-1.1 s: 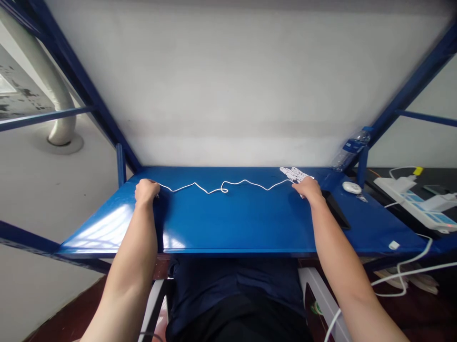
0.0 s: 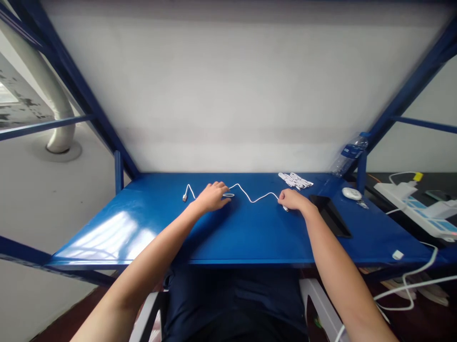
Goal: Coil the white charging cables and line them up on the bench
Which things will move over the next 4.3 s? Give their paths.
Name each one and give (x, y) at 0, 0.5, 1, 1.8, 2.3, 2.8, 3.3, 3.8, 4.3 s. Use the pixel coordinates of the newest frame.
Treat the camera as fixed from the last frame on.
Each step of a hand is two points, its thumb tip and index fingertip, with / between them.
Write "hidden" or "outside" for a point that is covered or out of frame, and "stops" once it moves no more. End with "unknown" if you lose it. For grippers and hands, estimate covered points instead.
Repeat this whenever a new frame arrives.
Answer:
white charging cable: (231, 193) (231, 195) (232, 194) (228, 195) (230, 198) (233, 195) (230, 200) (226, 201) (227, 203)
left hand: (228, 198)/(229, 193) (223, 201)/(229, 200) (225, 192)/(226, 196) (197, 193)/(194, 193) (203, 196)/(206, 189) (230, 201)/(227, 204) (223, 192)/(219, 197) (198, 193)/(206, 191) (197, 200)/(196, 201)
right hand: (280, 204)/(281, 205) (279, 204)/(281, 205) (279, 204)/(281, 205) (278, 202)/(280, 204) (266, 197)/(265, 190) (240, 199)/(237, 198) (253, 206)/(251, 209) stops

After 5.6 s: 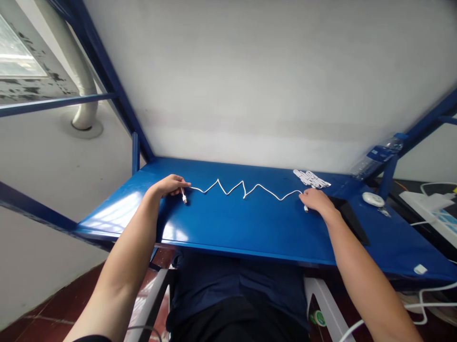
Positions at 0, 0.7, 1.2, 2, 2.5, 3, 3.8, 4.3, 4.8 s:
white charging cable: (243, 190) (241, 189) (241, 192) (236, 195) (240, 192) (248, 194) (253, 191) (252, 191) (252, 185)
left hand: (193, 185)/(184, 188) (218, 190)/(217, 188) (237, 195)/(237, 195) (239, 208)/(245, 185) (240, 196)/(243, 189) (247, 200)/(241, 195) (258, 197)/(251, 195) (254, 193)/(247, 195) (252, 187)/(250, 189)
right hand: (301, 197)/(304, 203) (275, 190)/(278, 194) (250, 189)/(248, 190) (242, 193)/(240, 192) (241, 196)/(244, 190) (249, 197)/(248, 200) (253, 183)/(256, 194) (250, 179)/(254, 193) (249, 178)/(255, 189)

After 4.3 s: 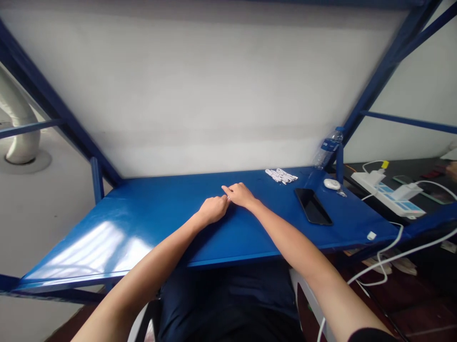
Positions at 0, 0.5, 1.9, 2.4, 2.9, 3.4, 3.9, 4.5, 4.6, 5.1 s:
white charging cable: (228, 198) (227, 192) (235, 199) (232, 193) (228, 189) (226, 189) stops
left hand: (230, 200)/(225, 202) (227, 194)/(226, 197) (234, 205)/(227, 205) (233, 197)/(234, 203) (227, 194)/(226, 197) (223, 197)/(222, 197) (223, 189)/(222, 199) (222, 191)/(218, 196) stops
right hand: (224, 187)/(230, 200) (223, 186)/(230, 196) (265, 180)/(265, 181) (226, 187)/(228, 191) (225, 194)/(227, 197) (219, 195)/(222, 196) (220, 194)/(222, 196) (223, 192)/(225, 196) stops

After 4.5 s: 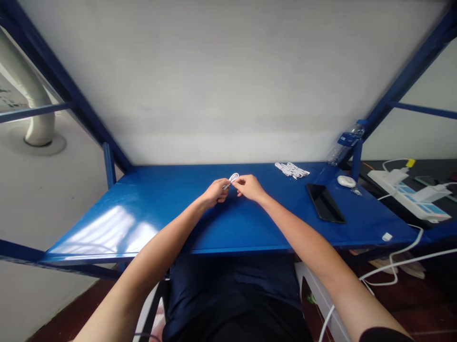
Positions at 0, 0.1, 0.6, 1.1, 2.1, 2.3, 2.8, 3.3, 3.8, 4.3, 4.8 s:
white charging cable: (231, 181) (231, 180) (231, 180) (231, 183) (229, 185) (230, 184) (231, 190) stops
left hand: (231, 181)/(227, 186) (230, 181)/(226, 186) (230, 183)/(228, 187) (235, 182)/(232, 186) (231, 185)/(230, 188) (232, 184)/(229, 188) (231, 193)/(228, 198) (226, 187)/(228, 181) (229, 195)/(222, 180) unknown
right hand: (232, 183)/(233, 187) (233, 183)/(232, 185) (233, 185)/(231, 187) (233, 185)/(234, 185) (233, 185)/(231, 189) (229, 185)/(231, 189) (234, 188)/(231, 182) (238, 183)/(236, 183) (241, 192)/(247, 176) unknown

